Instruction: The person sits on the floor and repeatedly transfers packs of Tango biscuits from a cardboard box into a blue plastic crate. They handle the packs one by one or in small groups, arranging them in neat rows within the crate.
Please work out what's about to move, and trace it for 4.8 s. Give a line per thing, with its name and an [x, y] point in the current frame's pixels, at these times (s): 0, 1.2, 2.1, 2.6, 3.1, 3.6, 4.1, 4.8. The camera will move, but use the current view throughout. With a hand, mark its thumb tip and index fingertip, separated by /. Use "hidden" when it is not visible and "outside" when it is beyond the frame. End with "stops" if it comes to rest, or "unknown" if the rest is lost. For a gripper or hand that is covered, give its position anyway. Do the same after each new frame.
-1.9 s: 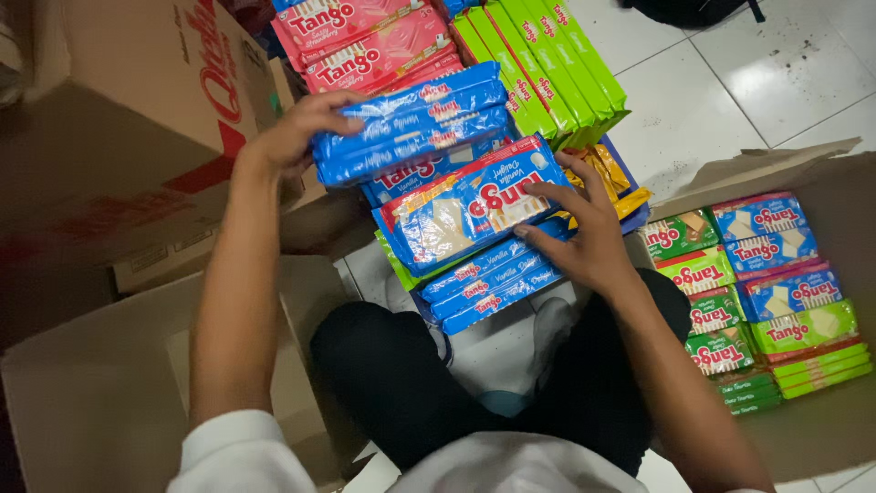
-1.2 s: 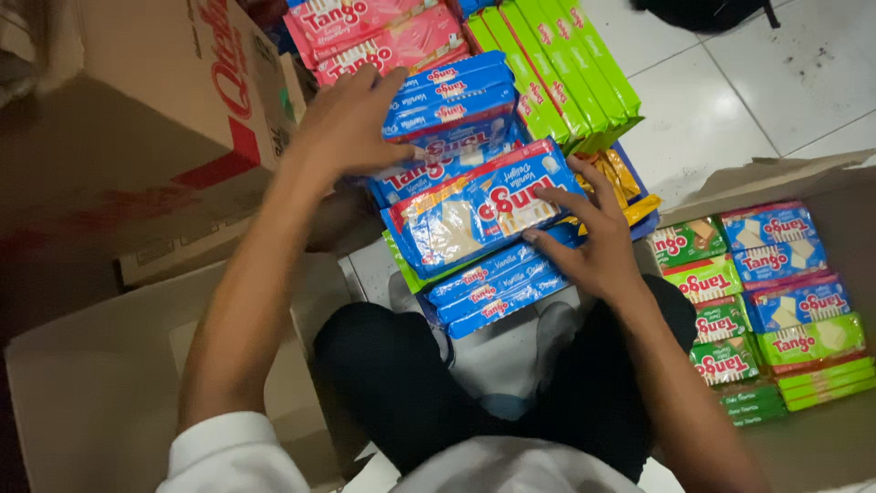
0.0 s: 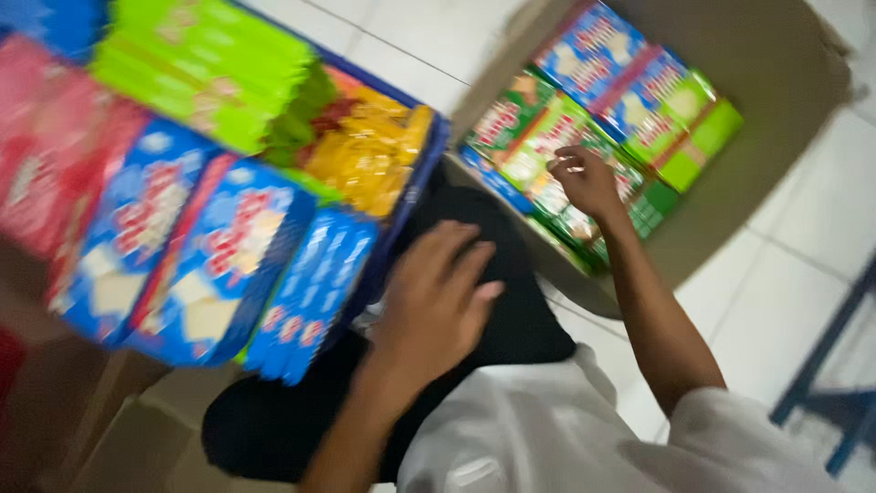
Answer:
blue Tango vanilla wafer stack: [495, 181] [506, 164] outside outside outside outside outside outside
left hand: [496, 287]/[492, 244] [562, 263]/[541, 261] [459, 281]/[428, 102] [34, 263]/outside [48, 218]/outside [51, 216]/outside [278, 235]/[211, 173] [542, 258]/[520, 260]
right hand: [555, 170]/[557, 152] [489, 199]/[515, 171] [487, 255]/[474, 218] [355, 152]/[334, 51] [460, 141]/[468, 103] [487, 143]/[496, 110] [507, 188]/[497, 198] [558, 223]/[569, 220]

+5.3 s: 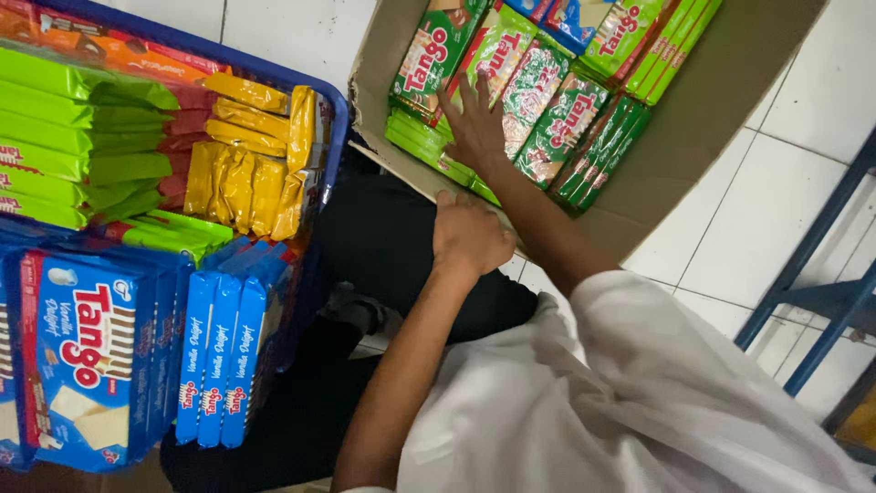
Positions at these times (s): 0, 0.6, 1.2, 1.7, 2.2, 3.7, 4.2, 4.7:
lime green Tango wafer pack: [490, 62] [490, 62] [489, 60] [495, 70] [438, 150] [186, 370] [189, 384] [189, 384]
left hand: [509, 227]/[488, 227] [511, 225]/[489, 225] [510, 226]/[489, 229] [512, 224]/[499, 221] [455, 196]/[462, 159] [250, 388]/[198, 387] [357, 331]/[329, 316] [476, 200]/[464, 201]
right hand: [445, 152]/[439, 85] [458, 128]/[457, 81] [442, 80]/[505, 54] [487, 74]/[505, 72] [504, 146]/[485, 113] [224, 269]/[189, 255] [449, 95]/[449, 80] [457, 103]/[463, 101]

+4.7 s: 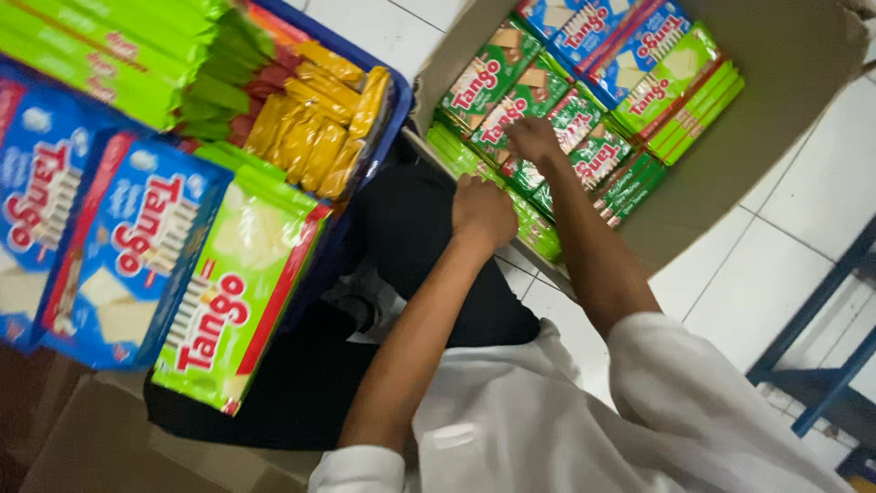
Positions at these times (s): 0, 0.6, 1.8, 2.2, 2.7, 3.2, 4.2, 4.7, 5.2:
dark green Tango tiramisu wafer pack: [487, 75] [488, 77] [387, 279] [221, 280] [215, 282] [208, 289] stops
left hand: [511, 209]/[497, 209] [515, 214]/[504, 211] [399, 316]/[347, 251] [273, 312]/[163, 277] [272, 318]/[196, 300] [514, 206]/[521, 191] [520, 226]/[513, 218] [518, 225]/[510, 216] [519, 227]/[502, 218]
right hand: [505, 125]/[509, 127] [481, 88]/[495, 99] [470, 152]/[405, 96] [398, 161]/[373, 127] [470, 136]/[462, 124] [512, 165]/[512, 152] [455, 150]/[461, 105] [457, 118]/[445, 92] [484, 144]/[506, 114]

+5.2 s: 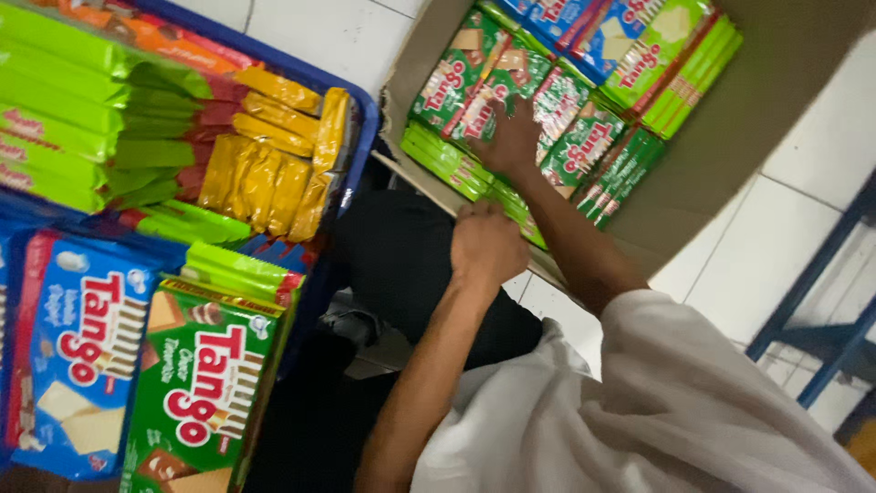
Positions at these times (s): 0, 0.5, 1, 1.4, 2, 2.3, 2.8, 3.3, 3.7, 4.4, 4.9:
dark green Tango tiramisu wafer stack: [621, 175] [621, 175] [621, 175] [622, 174] [623, 181] [632, 199] [519, 257] [121, 477] outside outside outside
left hand: [522, 239]/[502, 230] [515, 247]/[497, 238] [510, 244]/[490, 236] [508, 245]/[491, 237] [513, 241]/[488, 230] [519, 236]/[512, 217] [536, 317]/[492, 220] outside outside outside outside
right hand: [473, 144]/[493, 108] [521, 199]/[568, 131] [528, 200]/[540, 136] [576, 161]/[647, 140] [586, 181]/[652, 145] [623, 179]/[660, 143] [569, 278]/[582, 155] [377, 362]/[283, 136] [135, 200]/[63, 144] outside [8, 296]/outside

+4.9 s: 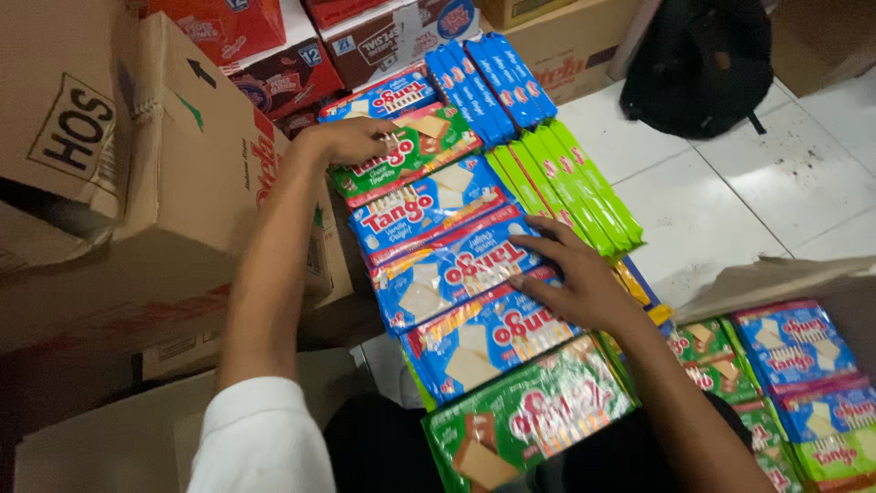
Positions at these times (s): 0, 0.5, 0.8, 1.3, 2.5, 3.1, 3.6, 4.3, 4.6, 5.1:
dark green Tango tiramisu wafer stack: [738, 483] [738, 483] [738, 483] [738, 483] [752, 492] outside outside [286, 80] [313, 91] [351, 108]
left hand: [386, 146]/[399, 134] [488, 197]/[507, 175] outside outside outside outside/[746, 448] outside/[761, 370] [298, 113]/[289, 66] [322, 100]/[320, 98] [359, 107]/[360, 120]
right hand: [519, 285]/[510, 241] [665, 331]/[672, 285] [786, 423]/[789, 407] [725, 484]/outside [741, 468]/outside outside outside/[792, 317] [631, 267]/[628, 218] [583, 233]/[580, 197] [566, 215]/[565, 195]

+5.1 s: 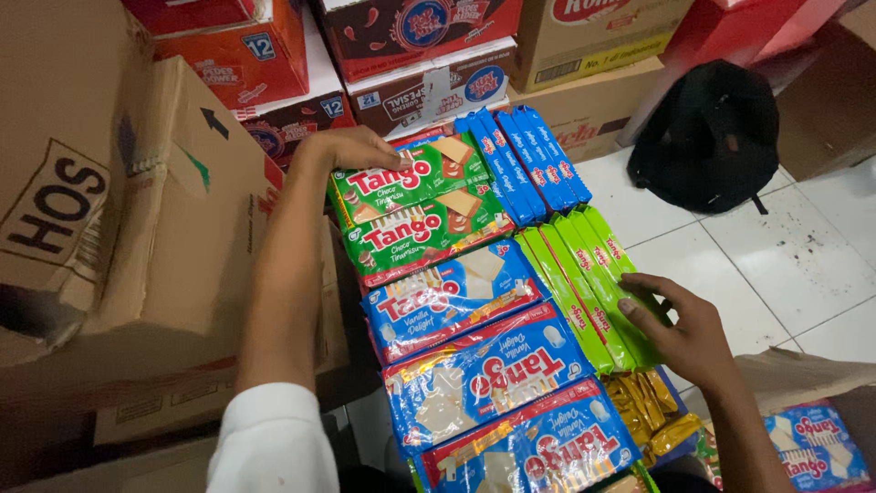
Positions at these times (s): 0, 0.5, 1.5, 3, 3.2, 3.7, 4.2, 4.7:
dark green Tango tiramisu wafer stack: [408, 173] [425, 168] [394, 171] [394, 171] [394, 171] [394, 171] [394, 171] hidden
dark green Tango tiramisu wafer stack: outside outside outside outside outside outside outside [407, 152]
left hand: [408, 166]/[405, 177] [406, 169]/[415, 157] outside outside outside outside outside [362, 215]/[369, 118]
right hand: [626, 306]/[622, 283] [623, 322]/[625, 291] outside outside outside outside outside/[843, 460] [709, 343]/[730, 235]

